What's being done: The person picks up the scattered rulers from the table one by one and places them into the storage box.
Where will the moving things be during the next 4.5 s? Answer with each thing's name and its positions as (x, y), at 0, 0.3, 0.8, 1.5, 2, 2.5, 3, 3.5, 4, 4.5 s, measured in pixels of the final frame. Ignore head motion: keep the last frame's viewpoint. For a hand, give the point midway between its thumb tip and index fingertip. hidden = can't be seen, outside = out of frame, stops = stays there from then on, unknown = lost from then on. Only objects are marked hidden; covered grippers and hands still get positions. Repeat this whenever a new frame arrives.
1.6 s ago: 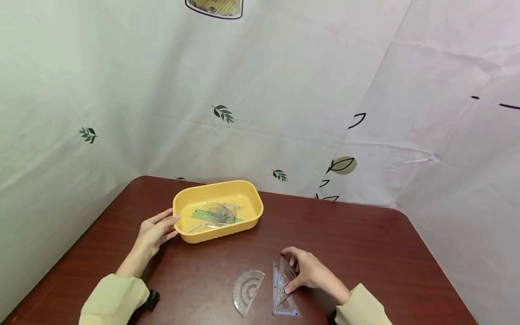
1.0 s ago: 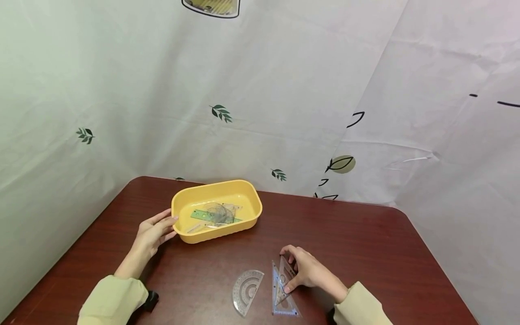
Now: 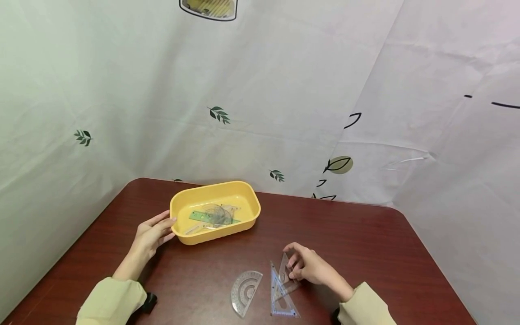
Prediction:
clear isosceles set square: (284, 280) (285, 280) (277, 264) (253, 234) (233, 218) (222, 216) (218, 216) (214, 216) stops
right hand: (283, 268) (283, 266) (277, 250) (256, 220) (242, 206) (230, 200) (227, 202) (223, 205) stops

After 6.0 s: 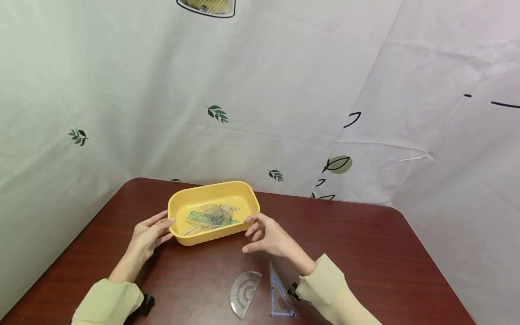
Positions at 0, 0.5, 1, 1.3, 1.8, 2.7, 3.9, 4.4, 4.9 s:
clear plastic protractor: (244, 292) (244, 292) (244, 292) (244, 292) (243, 293) (243, 290) (238, 256) (234, 224) (221, 214)
right hand: (239, 239) (245, 258) (245, 277) (245, 289) (243, 291) (242, 287) (243, 247) (243, 220) (229, 211)

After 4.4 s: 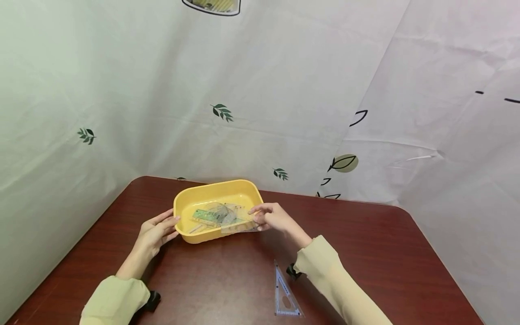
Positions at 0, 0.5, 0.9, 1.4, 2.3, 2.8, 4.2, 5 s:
clear plastic protractor: (239, 223) (226, 213) (218, 213) (214, 215) (213, 218) stops
right hand: (248, 219) (233, 209) (224, 210) (220, 213) (224, 218) (222, 217) (257, 227) (275, 279)

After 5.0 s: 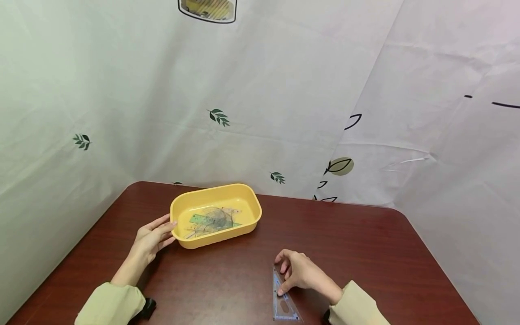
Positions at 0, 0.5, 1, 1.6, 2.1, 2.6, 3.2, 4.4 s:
blue-tinted long set square: (282, 302) (282, 301) (282, 301) (286, 298) (280, 285) (269, 259) (242, 239) hidden
right hand: (273, 283) (271, 285) (274, 287) (277, 281) (274, 263) (268, 239) (244, 218) unknown

